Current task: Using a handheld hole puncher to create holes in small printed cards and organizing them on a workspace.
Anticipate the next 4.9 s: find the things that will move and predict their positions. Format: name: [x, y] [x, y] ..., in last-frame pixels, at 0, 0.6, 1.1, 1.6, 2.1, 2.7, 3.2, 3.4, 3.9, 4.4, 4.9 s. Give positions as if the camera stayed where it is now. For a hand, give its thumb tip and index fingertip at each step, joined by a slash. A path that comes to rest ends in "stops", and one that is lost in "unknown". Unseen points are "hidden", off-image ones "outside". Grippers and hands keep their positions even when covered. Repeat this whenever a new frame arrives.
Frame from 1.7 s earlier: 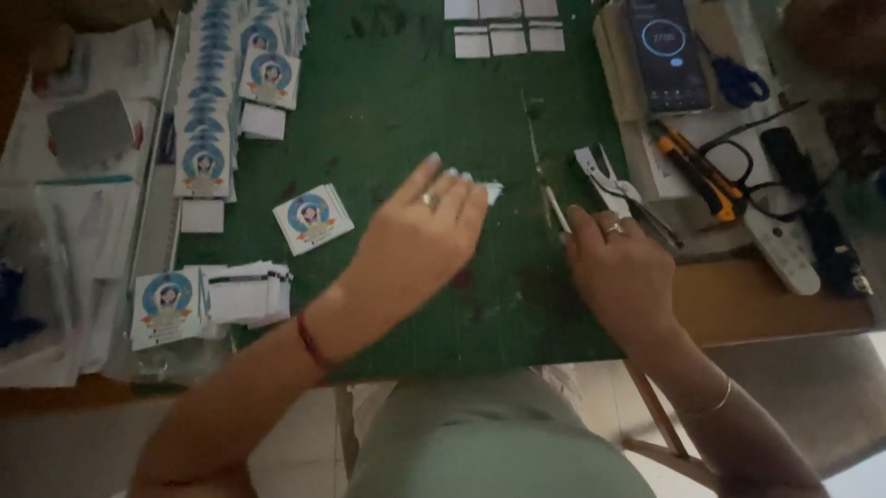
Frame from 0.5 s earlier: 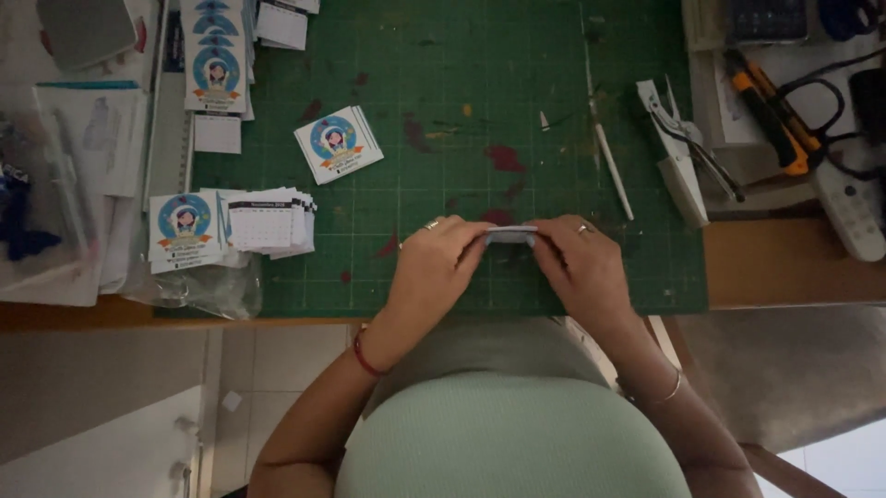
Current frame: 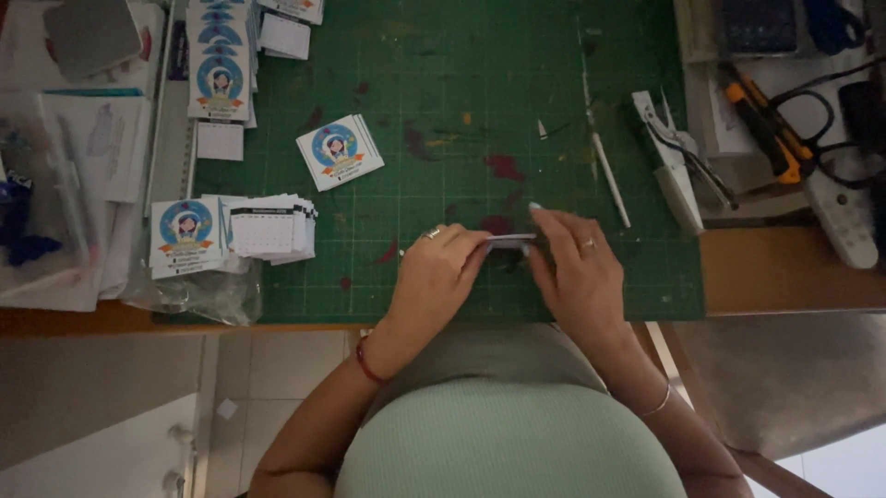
small white calendar pad: [508, 241] [511, 241] [510, 243] [512, 241] [507, 246] [519, 243] [518, 242] [517, 242] [512, 244] [507, 258] [504, 269]
card with blue logo: [336, 152] [336, 152] [336, 152] [336, 152] [336, 152] [340, 150] [323, 112] [317, 112] [475, 215] [498, 212] [483, 220]
left hand: [486, 250]/[491, 239] [487, 249]/[492, 241] [486, 251]/[491, 244] [489, 249]/[489, 248] [481, 254]/[484, 253] [337, 175]/[318, 133] [321, 126]/[307, 124] [309, 114]/[308, 121] [447, 227]/[477, 165] [489, 226]/[503, 180] [478, 236]/[465, 161]
right hand: [534, 246]/[535, 215] [535, 251]/[533, 222] [532, 247]/[523, 241] [535, 243]/[525, 237] [534, 247]/[529, 243] [541, 244]/[540, 246] [540, 246]/[537, 244] [541, 247]/[535, 244] [529, 246]/[532, 239] [531, 255]/[522, 257] [528, 266]/[511, 269]

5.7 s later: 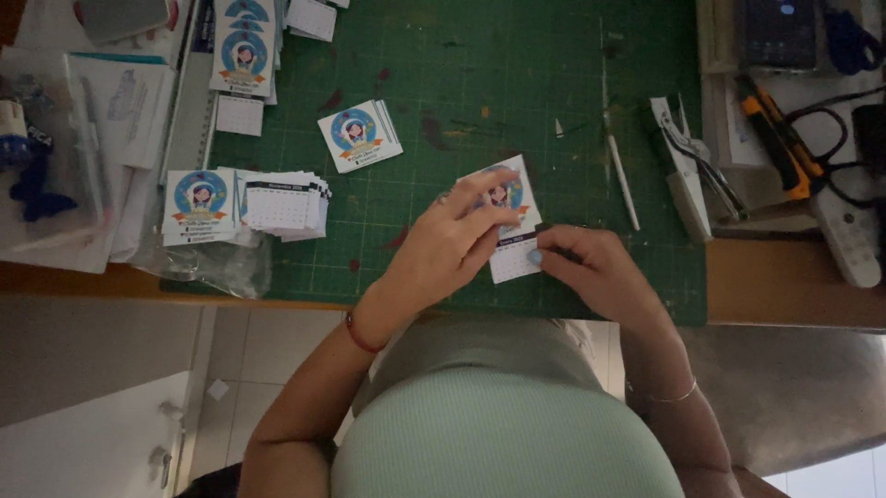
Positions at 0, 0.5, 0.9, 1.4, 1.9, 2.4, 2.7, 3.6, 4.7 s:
card with blue logo: [500, 196] [498, 204] [496, 208] [499, 206] [516, 205] [508, 195] [505, 192] [509, 195] [511, 198]
left hand: [499, 229]/[525, 222] [502, 232]/[451, 146] [494, 230]/[470, 150] [493, 228]/[481, 154] [509, 224]/[471, 154] [503, 218]/[503, 216] [502, 215]/[502, 217] [505, 222]/[506, 233] [504, 221]/[504, 239]
right hand: [540, 255]/[523, 256] [540, 254]/[526, 260] [543, 256]/[528, 259] [538, 257]/[521, 260] [540, 233]/[533, 241] [538, 238]/[527, 247] [545, 240]/[528, 249] [548, 240]/[531, 247] [537, 225]/[527, 224]

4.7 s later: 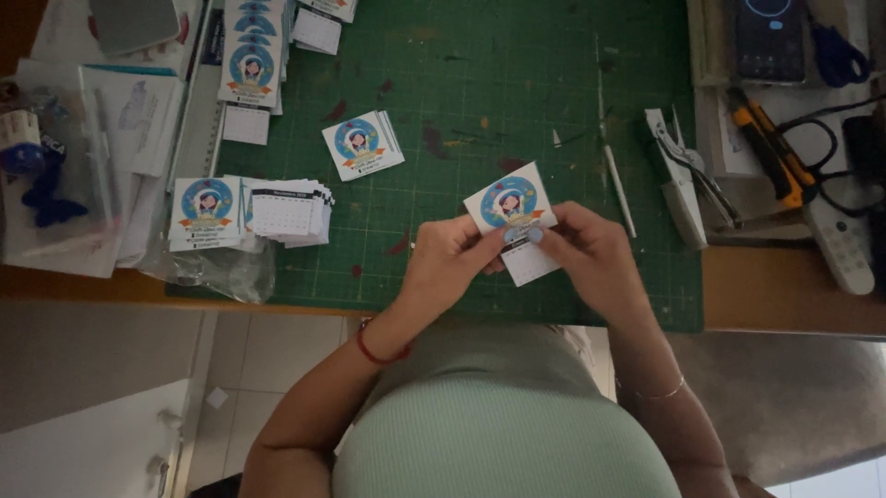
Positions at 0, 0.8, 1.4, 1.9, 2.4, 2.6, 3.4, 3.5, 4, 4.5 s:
small white calendar pad: [529, 259] [535, 257] [537, 254] [539, 254] [538, 252] [538, 252] [523, 224] [520, 222] [510, 192] [519, 199]
card with blue logo: [511, 206] [522, 203] [522, 201] [523, 204] [519, 198] [521, 199] [498, 166] [493, 163] [467, 131] [478, 141]
metal plier stapler: [677, 177] [677, 177] [677, 177] [677, 177] [677, 177] [677, 177] [679, 162] [680, 160] [590, 257] [558, 253]
left hand: [504, 229]/[504, 246] [510, 230]/[516, 241] [512, 228]/[518, 241] [515, 231]/[516, 236] [511, 230]/[508, 242] [513, 230]/[510, 245] [491, 203]/[492, 216] [487, 200]/[492, 200] [470, 173]/[475, 185] [481, 180]/[486, 192]
right hand: [536, 233]/[526, 232] [543, 230]/[534, 233] [544, 226]/[537, 227] [546, 224]/[536, 228] [557, 223]/[539, 215] [557, 221]/[541, 217] [667, 186]/[707, 165] [669, 184]/[706, 159] [617, 299]/[591, 259] [585, 298]/[561, 249]

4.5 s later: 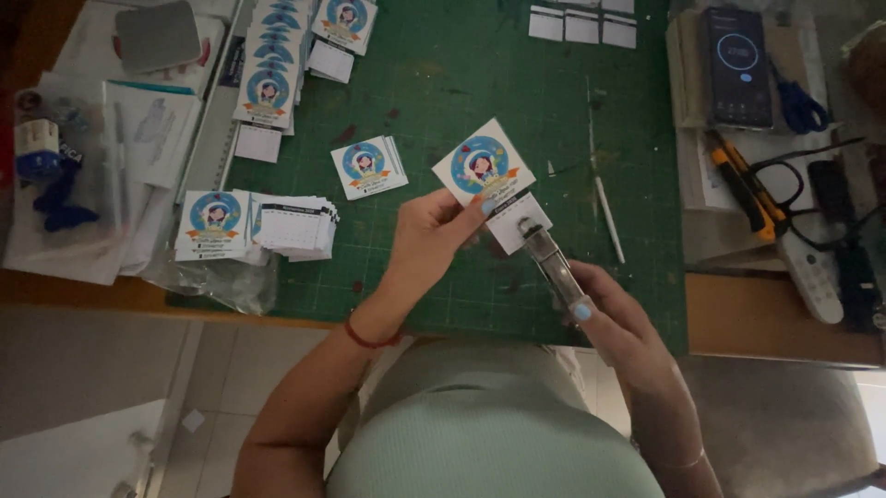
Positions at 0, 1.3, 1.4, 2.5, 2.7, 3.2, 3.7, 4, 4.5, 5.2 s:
small white calendar pad: [518, 223] [529, 238] [531, 238] [527, 199] [484, 151] [348, 82] [335, 76] stops
card with blue logo: [483, 167] [515, 175] [518, 173] [516, 139] [468, 88] [347, 27] [338, 31] stops
metal plier stapler: [555, 273] [557, 254] [560, 252] [550, 234] [553, 233] [649, 262] [664, 219] [672, 213] stops
slim silver craft knife: [609, 217] [609, 217] [609, 217] [609, 217] [609, 217] [609, 217] [609, 217] [609, 217] [609, 217] [602, 200]
left hand: [485, 202]/[488, 214] [508, 215]/[509, 231] [512, 213]/[510, 229] [502, 148]/[505, 127] [460, 98]/[459, 76] [332, 26]/outside [325, 9]/outside [368, 170]/[339, 127] [354, 162]/[356, 135] [351, 133]/[363, 128]
right hand: [580, 317]/[556, 270] [551, 299]/[543, 276] [551, 298]/[545, 280] [539, 275]/[557, 228] [541, 273]/[564, 230] [623, 296]/[636, 265] [641, 244]/[678, 240] [652, 234]/[696, 219] [641, 235]/[665, 210] [616, 233]/[621, 220]

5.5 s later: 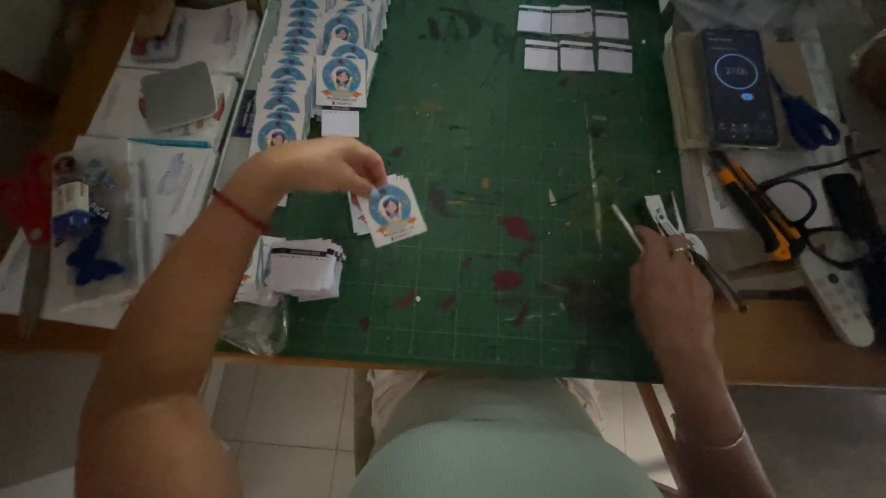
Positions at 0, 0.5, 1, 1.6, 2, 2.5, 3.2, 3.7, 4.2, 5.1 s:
slim silver craft knife: [630, 231] [587, 155] [577, 83] [580, 73] [588, 61] [658, 64] [543, 276] [548, 274] [544, 278] [583, 279]
card with blue logo: [392, 213] [410, 221] stops
small white calendar pad: [541, 54] [541, 54] [541, 54] [553, 55] [556, 47] [543, 127] [520, 279] [524, 282] [523, 283] [544, 286]
left hand: [374, 198]/[388, 192] [478, 114]/[478, 110] [537, 60]/[555, 41] [549, 66]/[547, 53] [544, 51]/[541, 55] [552, 52]/[565, 54] [505, 288]/[510, 261] [501, 287]/[508, 279] [503, 290]/[508, 282] [389, 233]/[392, 192]
right hand: [643, 264]/[641, 235] [611, 202]/[608, 181] [584, 122]/[582, 95] [589, 100]/[582, 86] [600, 80]/[588, 65] [637, 93]/[618, 94] [546, 288]/[539, 274] [553, 288]/[540, 276] [551, 291]/[539, 283] [572, 292]/[569, 290]

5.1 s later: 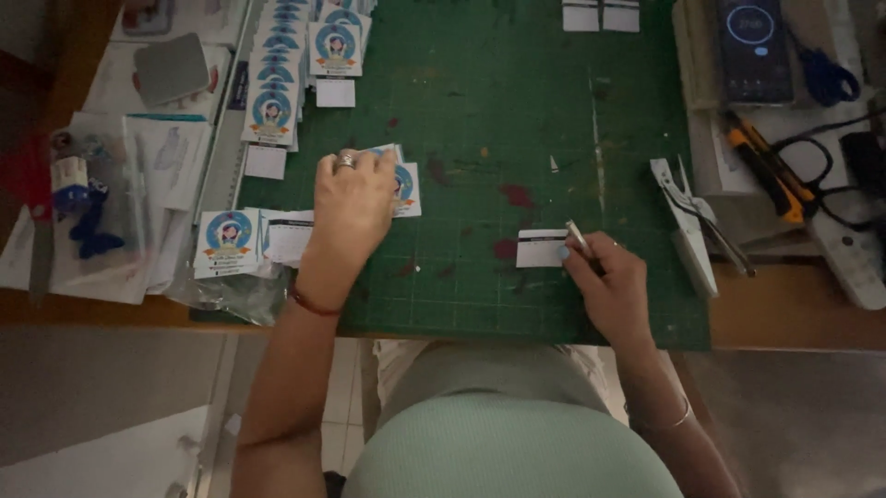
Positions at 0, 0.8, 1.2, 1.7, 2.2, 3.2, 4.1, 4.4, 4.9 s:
slim silver craft knife: [580, 239] [577, 246] [570, 242] [592, 229] [608, 239] stops
card with blue logo: [401, 191] [447, 236] [448, 228] [448, 228] [448, 228] [449, 233] [495, 234] [508, 232] [500, 232]
small white calendar pad: [541, 249] [536, 253] [532, 251] [532, 255] [531, 256] [539, 261] [524, 268] [517, 277] [514, 280]
left hand: [386, 200]/[387, 158] [437, 215]/[442, 185] [514, 259]/[515, 254] [510, 258]/[514, 255] [514, 256]/[516, 257] [435, 259]/[442, 206] [474, 250]/[478, 209] [491, 249]/[507, 237] [491, 251]/[488, 188]
right hand: [569, 254]/[566, 253] [563, 256]/[558, 255] [560, 251]/[558, 248] [609, 242]/[608, 224] [554, 261]/[545, 244] [560, 266]/[562, 260] [543, 268]/[543, 260] [541, 274]/[535, 274] [538, 278]/[527, 278]

